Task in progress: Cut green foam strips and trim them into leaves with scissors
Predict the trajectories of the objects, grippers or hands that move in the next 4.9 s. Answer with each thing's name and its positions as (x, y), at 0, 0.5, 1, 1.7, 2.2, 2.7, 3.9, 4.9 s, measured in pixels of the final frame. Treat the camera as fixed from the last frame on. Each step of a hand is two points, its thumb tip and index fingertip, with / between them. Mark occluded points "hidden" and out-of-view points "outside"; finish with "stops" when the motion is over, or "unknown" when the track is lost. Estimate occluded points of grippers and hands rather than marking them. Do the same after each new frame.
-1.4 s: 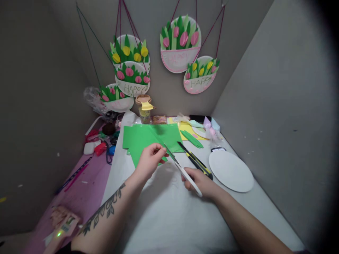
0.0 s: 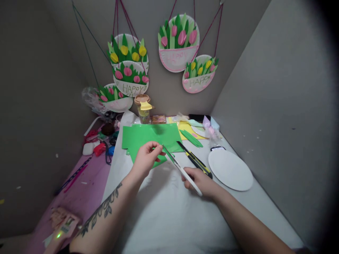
green foam leaf strip: (165, 148) (165, 148) (165, 150) (166, 151) (167, 153) (169, 155) (171, 163) (171, 166)
left hand: (164, 146)/(161, 150) (167, 148)/(164, 152) (163, 145)/(160, 150) (165, 148)/(163, 153) (163, 146)/(161, 151) (166, 149)/(164, 154) (167, 152)/(166, 157) (167, 152)/(166, 158)

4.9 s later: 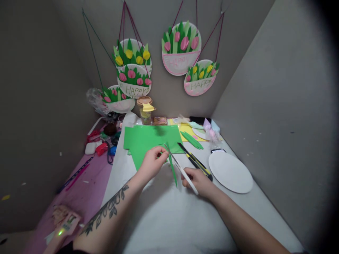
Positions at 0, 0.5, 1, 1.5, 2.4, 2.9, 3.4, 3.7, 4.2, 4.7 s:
white scissors: (182, 171) (178, 167) (185, 164) stops
green foam leaf strip: (172, 167) (171, 165) (177, 167) (181, 170) (178, 168) (181, 165) (178, 166) (180, 167) (179, 166) (188, 163)
left hand: (169, 152)/(167, 158) (165, 149)/(164, 155) (177, 156)/(176, 162) (186, 165)/(181, 171) (179, 161)/(181, 168) (168, 148)/(171, 150) (187, 166)/(180, 170) (176, 156)/(171, 162) (180, 167)/(182, 166) (189, 172)/(189, 173)
right hand: (183, 184)/(184, 183) (184, 172)/(181, 163) (177, 180)/(181, 188) (182, 175)/(178, 182) (180, 179)/(183, 186) (185, 176)/(187, 183) (182, 174)/(184, 181) (187, 175)/(186, 181) (184, 174)/(180, 162) (188, 171)/(183, 171)

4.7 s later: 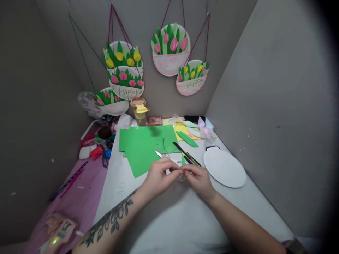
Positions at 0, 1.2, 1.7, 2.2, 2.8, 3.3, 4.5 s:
white scissors: (168, 161) (168, 161) (168, 161) (168, 161) (181, 152) (187, 158) (187, 158)
green foam leaf strip: (183, 162) (174, 163) (187, 145) (187, 140) stops
black and yellow utility knife: (191, 159) (191, 159) (191, 159) (188, 162) (199, 163) stops
left hand: (183, 170)/(183, 172) (168, 156)/(167, 159) (147, 161)/(146, 160) (145, 166)/(145, 161) (148, 165)/(152, 161) (151, 169)/(153, 167) (152, 169)/(152, 172)
right hand: (182, 170)/(178, 171) (181, 168)/(181, 172) (191, 155)/(190, 154) (177, 151)/(177, 149) (181, 160)/(176, 155) (163, 173)/(158, 164) (167, 167)/(166, 167)

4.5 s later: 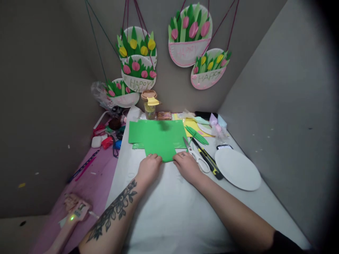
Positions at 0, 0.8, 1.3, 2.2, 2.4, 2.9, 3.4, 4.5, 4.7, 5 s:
left hand: (160, 162)/(160, 165) (150, 160)/(151, 163) (158, 160)/(157, 162) (156, 158)/(154, 160) (151, 158)/(150, 161) (149, 159)/(153, 157) (158, 163)/(162, 163) (150, 166)/(146, 170) (158, 166)/(153, 167) (157, 168)/(160, 161)
right hand: (175, 162)/(174, 162) (174, 157)/(174, 159) (173, 157)/(173, 159) (173, 155)/(174, 155) (174, 155)/(174, 154) (178, 155)/(175, 155) (179, 155)/(173, 155) (175, 162)/(175, 158) (170, 165)/(169, 158) (165, 169)/(162, 160)

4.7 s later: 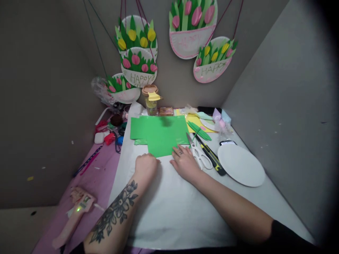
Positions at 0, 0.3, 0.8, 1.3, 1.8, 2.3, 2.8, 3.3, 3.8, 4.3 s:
left hand: (159, 162)/(154, 162) (158, 163)/(161, 156) (158, 165)/(152, 166) (159, 163)/(154, 163) (154, 159)/(153, 161) (159, 158)/(161, 158) (159, 156)/(159, 157) (157, 155)/(156, 156) (151, 154)/(150, 155) (157, 157)/(163, 155)
right hand: (171, 160)/(170, 154) (166, 164)/(163, 155) (174, 159)/(174, 154) (169, 163)/(165, 155) (177, 155)/(175, 155) (176, 155)/(174, 156) (176, 153)/(172, 154) (174, 153)/(173, 154) (177, 151)/(176, 152) (177, 150)/(176, 151)

